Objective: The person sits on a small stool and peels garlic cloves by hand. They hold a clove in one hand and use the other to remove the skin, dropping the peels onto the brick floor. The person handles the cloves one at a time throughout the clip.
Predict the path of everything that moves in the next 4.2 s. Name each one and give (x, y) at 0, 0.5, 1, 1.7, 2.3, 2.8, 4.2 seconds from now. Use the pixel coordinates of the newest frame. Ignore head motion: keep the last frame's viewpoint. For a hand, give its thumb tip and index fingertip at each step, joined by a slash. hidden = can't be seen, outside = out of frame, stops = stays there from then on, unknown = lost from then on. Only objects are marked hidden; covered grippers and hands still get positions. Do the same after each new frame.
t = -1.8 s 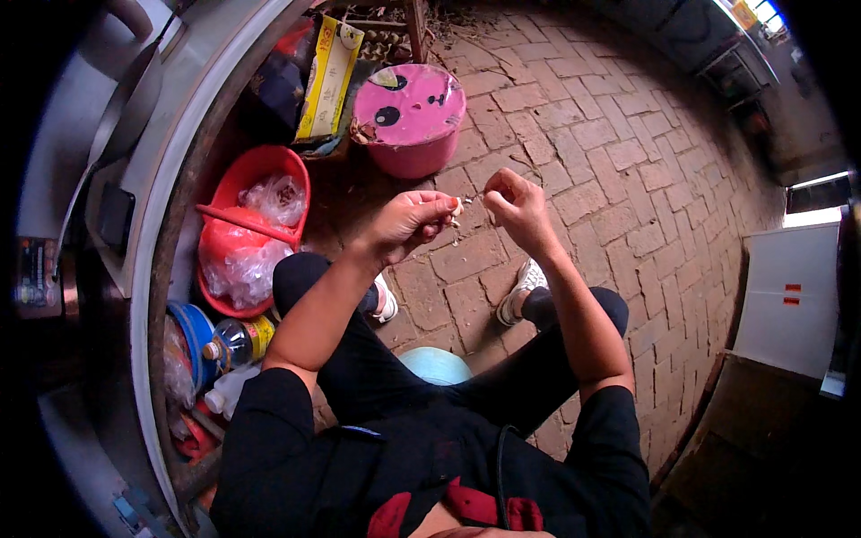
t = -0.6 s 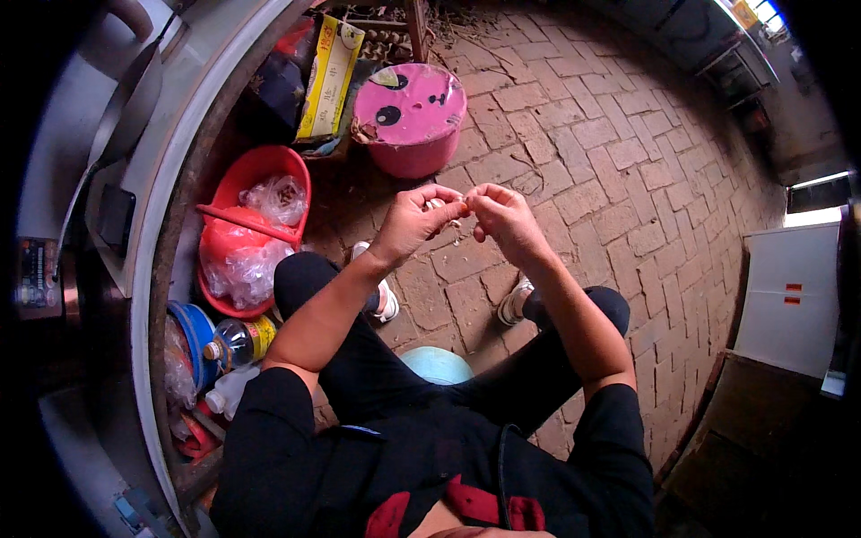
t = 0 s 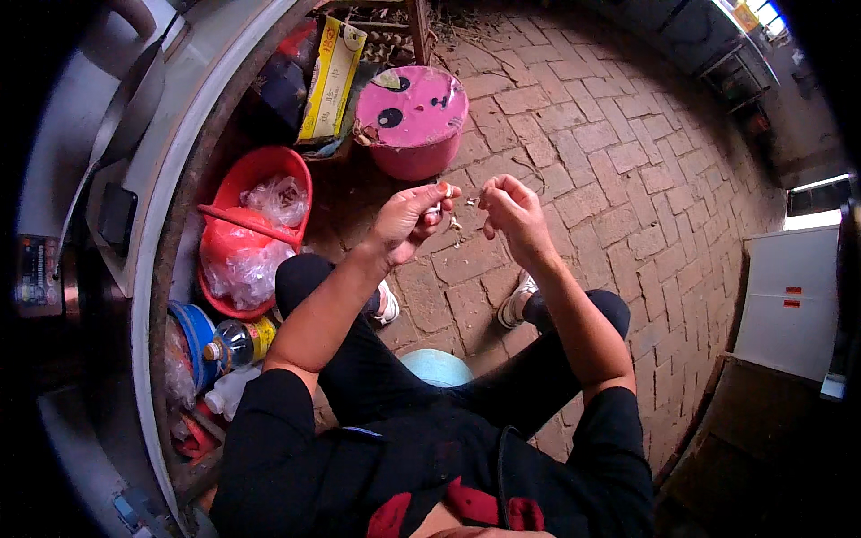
garlic clove: (448, 191) (455, 193) (455, 196) (466, 205) (455, 195) stops
left hand: (442, 186)/(457, 192) (448, 193)/(459, 192) (451, 199)/(459, 195) (456, 202)/(467, 208) (444, 191)/(461, 198) (447, 196)/(456, 200) (453, 204)/(460, 203)
right hand: (484, 191)/(478, 195) (463, 206)/(465, 200) (464, 208)/(466, 203) (471, 205)/(480, 206) (473, 203)/(472, 195) (465, 207)/(467, 200) (463, 208)/(473, 203)

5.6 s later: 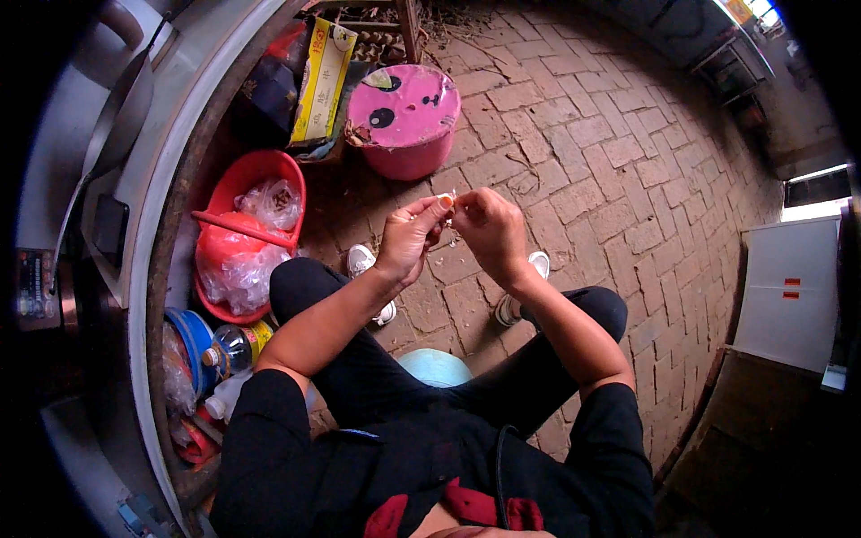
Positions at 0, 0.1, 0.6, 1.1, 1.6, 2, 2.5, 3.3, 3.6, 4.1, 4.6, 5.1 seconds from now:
garlic clove: (447, 200) (448, 200) (461, 206) (450, 203) (448, 195) (447, 197) (444, 196) (448, 201) (459, 211) (453, 203) (455, 200) (480, 222)
left hand: (444, 201)/(452, 200) (446, 203)/(453, 202) (448, 203)/(462, 209) (442, 198)/(450, 205) (439, 192)/(451, 197) (436, 196)/(445, 200) (435, 195)/(442, 202) (440, 200)/(450, 207) (450, 206)/(460, 212) (441, 201)/(450, 197) (445, 205)/(446, 201) (418, 183)/(434, 201)
right hand: (456, 211)/(464, 205) (456, 208)/(467, 204) (481, 194)/(485, 189) (455, 213)/(447, 193) (464, 205)/(464, 194) (461, 206)/(463, 199) (457, 208)/(461, 204) (461, 215)/(456, 201) (466, 208)/(464, 199) (455, 209)/(447, 192) (457, 205)/(448, 197) (477, 193)/(473, 197)

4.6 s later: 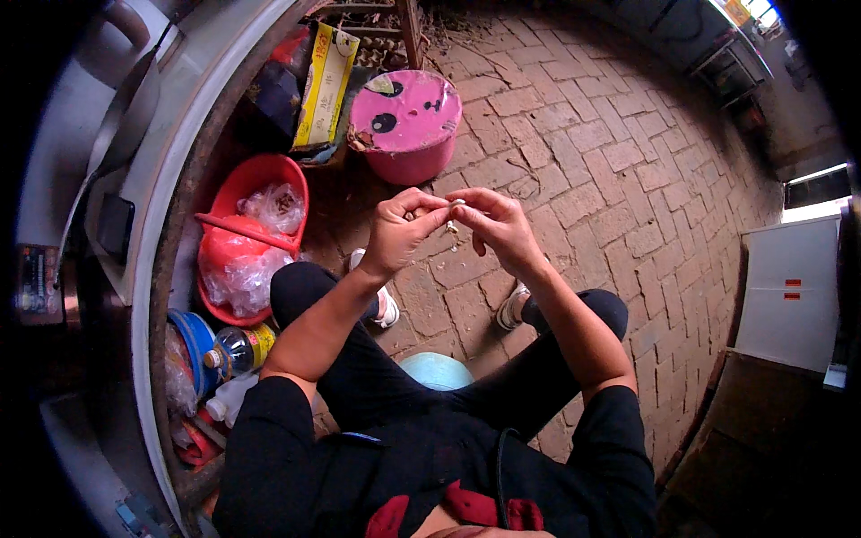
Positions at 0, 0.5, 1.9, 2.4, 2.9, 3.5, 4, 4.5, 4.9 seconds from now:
garlic clove: (457, 203) (482, 225) hidden hidden hidden hidden hidden hidden hidden
garlic clove: hidden hidden (443, 214) (444, 198) (451, 208) (464, 211) (455, 202) (450, 200) (452, 208)
handful of garlic cloves: hidden (418, 215) (432, 227) hidden hidden hidden hidden hidden hidden
left hand: (448, 207)/(449, 204) (421, 187)/(437, 204) (436, 198)/(450, 215) (434, 193)/(441, 200) (442, 200)/(448, 202) (457, 221)/(462, 203) (448, 205)/(457, 201) (449, 209)/(451, 199) (447, 217)/(451, 202)
right hand: (460, 208)/(451, 200) (479, 196)/(475, 201) (443, 223)/(441, 211) (456, 207)/(452, 203) (462, 211)/(455, 214) (474, 217)/(474, 220) (464, 226)/(467, 232) (458, 210)/(461, 205) (464, 215)/(468, 210)

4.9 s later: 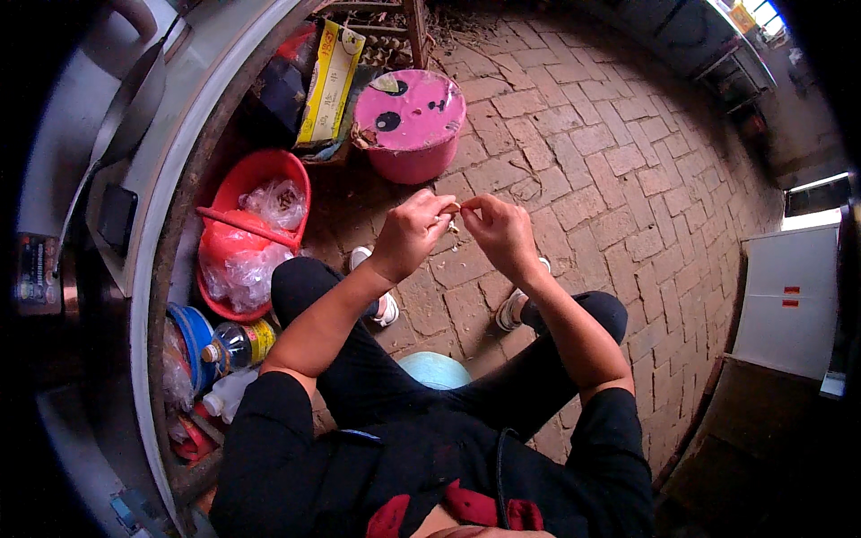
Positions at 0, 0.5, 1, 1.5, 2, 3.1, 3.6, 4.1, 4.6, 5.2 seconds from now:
garlic clove: (455, 207) (451, 196) (449, 210) (448, 202) (449, 212) (451, 211) (451, 223) (459, 215) (459, 208) (425, 177)
left hand: (450, 216)/(454, 201) (449, 201)/(458, 197) (445, 207)/(452, 214) (445, 199)/(451, 210) (446, 205)/(451, 220) (446, 205)/(446, 221) (451, 220)/(449, 233) (451, 209)/(458, 213) (459, 221)/(463, 213) (421, 180)/(434, 181)
right hand: (466, 214)/(470, 209) (469, 219)/(474, 224) (455, 220)/(456, 203) (465, 210)/(466, 204) (464, 219)/(467, 217) (470, 205)/(466, 202) (467, 223)/(466, 221) (476, 207)/(478, 212) (472, 208)/(475, 213) (485, 194)/(487, 199)

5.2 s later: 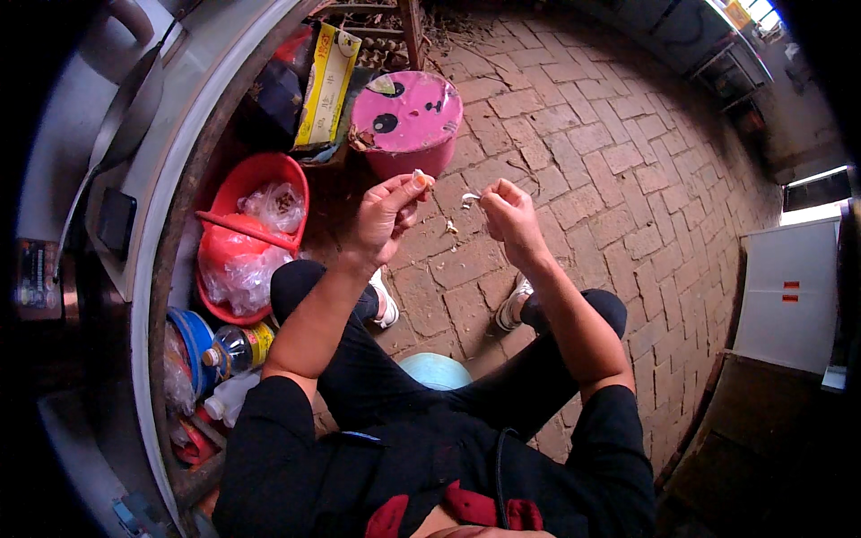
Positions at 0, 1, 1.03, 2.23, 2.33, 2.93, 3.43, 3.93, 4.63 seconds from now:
garlic clove: (422, 179) (455, 214) (454, 213) (455, 208) (454, 208) (445, 206) stops
left hand: (418, 182)/(432, 183) (450, 216)/(462, 216) (449, 214)/(461, 214) (448, 209)/(456, 209) (449, 210)/(456, 210) (439, 207)/(454, 200) (438, 205)/(444, 195) (443, 207)/(449, 201) (440, 211)/(455, 205)
right hand: (482, 195)/(485, 200) (457, 211)/(465, 210) (461, 208)/(467, 207) (461, 217)/(470, 216) (461, 218)/(471, 216) (473, 207)/(480, 202) (457, 216)/(464, 211) (457, 217)/(467, 213) (466, 211)/(475, 211)

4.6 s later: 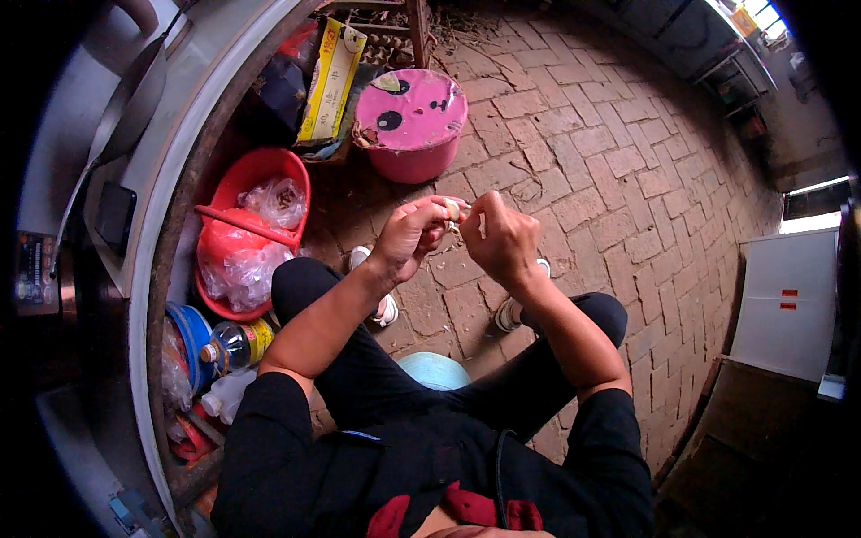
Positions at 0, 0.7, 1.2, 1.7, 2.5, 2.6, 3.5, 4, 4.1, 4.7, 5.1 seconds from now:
right hand: (472, 212)/(481, 212) (489, 199)/(491, 192) (473, 209)/(476, 207) (469, 205)/(468, 204) (469, 206)/(462, 203) (465, 210)/(464, 199) (465, 212)/(463, 203) (468, 208)/(456, 212) (468, 205)/(460, 205) (459, 216)/(464, 210) (480, 205)/(492, 202)

